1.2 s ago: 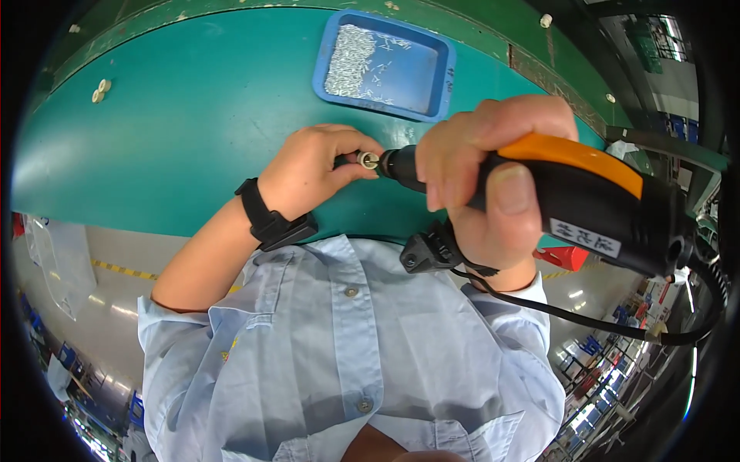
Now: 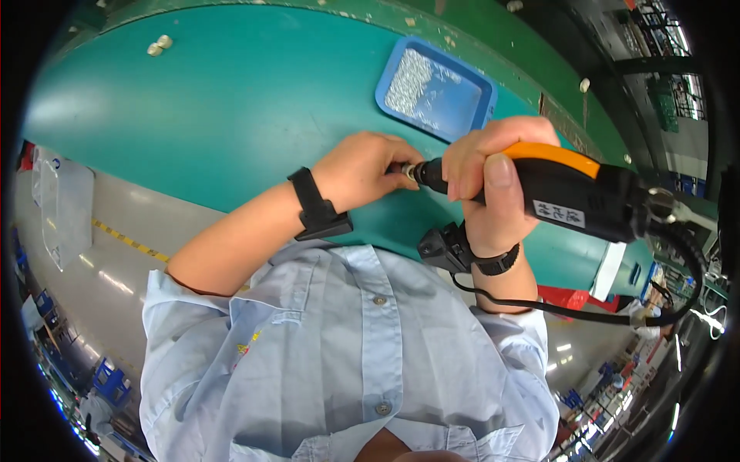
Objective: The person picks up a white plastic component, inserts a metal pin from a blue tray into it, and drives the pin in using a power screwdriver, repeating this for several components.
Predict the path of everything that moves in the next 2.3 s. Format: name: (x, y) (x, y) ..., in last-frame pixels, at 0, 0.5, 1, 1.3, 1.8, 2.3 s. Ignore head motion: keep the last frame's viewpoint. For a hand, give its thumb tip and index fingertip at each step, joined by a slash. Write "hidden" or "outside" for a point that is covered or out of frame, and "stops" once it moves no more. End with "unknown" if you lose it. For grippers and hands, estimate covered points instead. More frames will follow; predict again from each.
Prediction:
black and orange power screwdriver: (543, 188) (590, 222) (588, 215) (587, 203) (588, 201) (580, 140)
white plastic component: (408, 171) (386, 85) outside outside outside hidden
white plastic component: hidden outside outside outside outside (409, 170)
left hand: (411, 189)/(419, 170) (393, 101)/(392, 85) outside outside outside (399, 185)/(402, 168)
right hand: (496, 156)/(492, 143) (599, 222)/(593, 195) (585, 215)/(580, 189) (591, 202)/(583, 180) (593, 192)/(587, 173) (570, 112)/(568, 93)

